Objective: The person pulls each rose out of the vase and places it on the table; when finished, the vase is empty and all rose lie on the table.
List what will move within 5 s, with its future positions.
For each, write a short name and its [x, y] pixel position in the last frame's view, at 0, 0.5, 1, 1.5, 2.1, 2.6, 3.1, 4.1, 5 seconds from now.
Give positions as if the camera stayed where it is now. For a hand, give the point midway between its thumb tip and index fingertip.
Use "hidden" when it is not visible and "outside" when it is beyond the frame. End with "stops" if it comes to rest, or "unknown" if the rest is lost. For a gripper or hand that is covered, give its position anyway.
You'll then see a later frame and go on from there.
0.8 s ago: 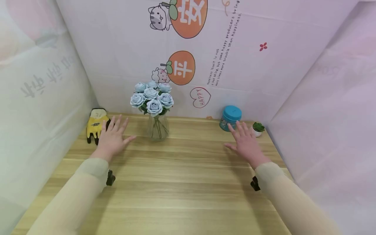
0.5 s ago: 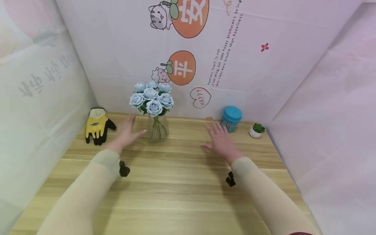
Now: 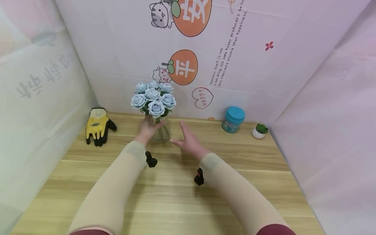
clear glass vase: [160, 131] [177, 134] [182, 144] [184, 144] stops
pale blue rose: [139, 101] [156, 108] [169, 113] [172, 115] [176, 114] [169, 100] [175, 92] [140, 92] [125, 129]
pale blue rose: [152, 95] [171, 102] [185, 108] [188, 110] [196, 114] stops
pale blue rose: [156, 108] [173, 118] [185, 125] [189, 126] stops
pale blue rose: [142, 88] [163, 94] [175, 99] [177, 100] [181, 99] stops
pale blue rose: [169, 101] [187, 111] [200, 119] [204, 120] stops
pale blue rose: [166, 88] [187, 97] [201, 102] [202, 103] [206, 104] stops
pale blue rose: [154, 85] [175, 92] [188, 97] [190, 98] [193, 98] stops
left hand: [164, 114] [181, 122] [192, 132] [180, 134] [185, 121] [180, 109] [184, 100] [143, 104] [127, 135]
right hand: [179, 130] [182, 132] [188, 133] stops

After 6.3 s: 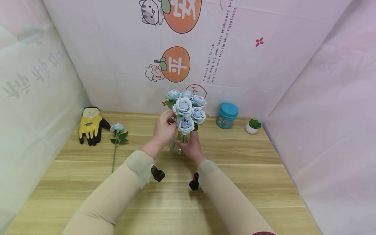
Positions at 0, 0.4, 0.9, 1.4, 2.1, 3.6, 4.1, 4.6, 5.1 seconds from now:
pale blue rose: [183, 106] [166, 95] [139, 83] [113, 76] [136, 123] [140, 127] stops
pale blue rose: [186, 125] [186, 125] [186, 125] [186, 125] [186, 125] [191, 123] [189, 123] [180, 106] [149, 82]
left hand: [184, 118] [174, 105] [154, 92] [127, 96] [139, 134] [189, 129] [190, 127] [185, 109] [160, 89]

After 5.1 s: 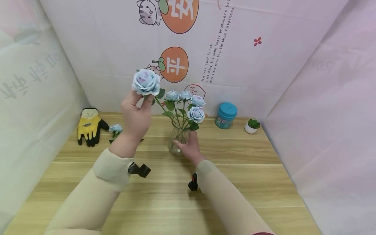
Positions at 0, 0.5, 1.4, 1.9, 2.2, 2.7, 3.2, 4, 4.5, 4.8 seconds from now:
pale blue rose: [146, 82] [133, 83] [155, 127] [157, 130] stops
pale blue rose: [172, 96] [172, 96] [172, 96] [172, 96] [172, 96] [181, 102] [182, 99] [183, 106] [171, 88] [145, 64]
left hand: [157, 89] [141, 93] [158, 131] [160, 128] [172, 112] [185, 117] [184, 114] [188, 119] [180, 101] [161, 84]

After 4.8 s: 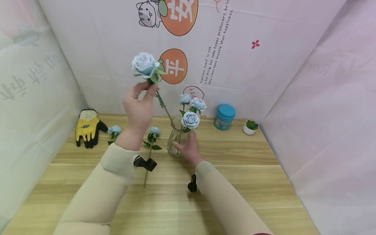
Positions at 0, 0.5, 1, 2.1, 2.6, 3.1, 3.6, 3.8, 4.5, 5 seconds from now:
clear glass vase: [177, 139] [177, 139] [179, 138] [187, 137] stops
pale blue rose: [146, 65] [150, 91] [166, 124] [168, 132] stops
pale blue rose: [190, 120] [190, 120] [192, 119] [200, 121] [198, 121] [194, 121] [202, 103] [210, 94] [244, 84] [267, 92]
left hand: [161, 85] [156, 107] [168, 137] [194, 131] stops
right hand: [183, 134] [183, 134] [182, 133] [189, 134] [193, 136] [196, 125] [203, 117] [210, 105] [231, 95] [253, 100]

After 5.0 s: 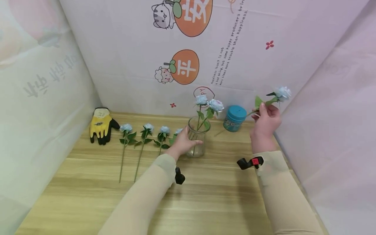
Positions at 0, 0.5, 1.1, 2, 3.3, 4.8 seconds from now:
pale blue rose: [283, 94] [222, 125] [218, 133] hidden [217, 134] [217, 134]
pale blue rose: [216, 106] [216, 105] [216, 105] [213, 104] [233, 88] [236, 134]
right hand: [266, 102] [228, 135] [222, 143] [209, 117] [227, 98] [240, 143]

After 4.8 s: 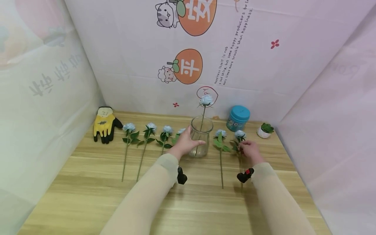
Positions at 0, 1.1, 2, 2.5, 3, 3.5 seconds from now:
pale blue rose: [206, 101] [206, 101] [213, 99] [232, 79] [288, 62] [269, 98]
right hand: [243, 144] [210, 116] [210, 113] [221, 96] [263, 80] [263, 112]

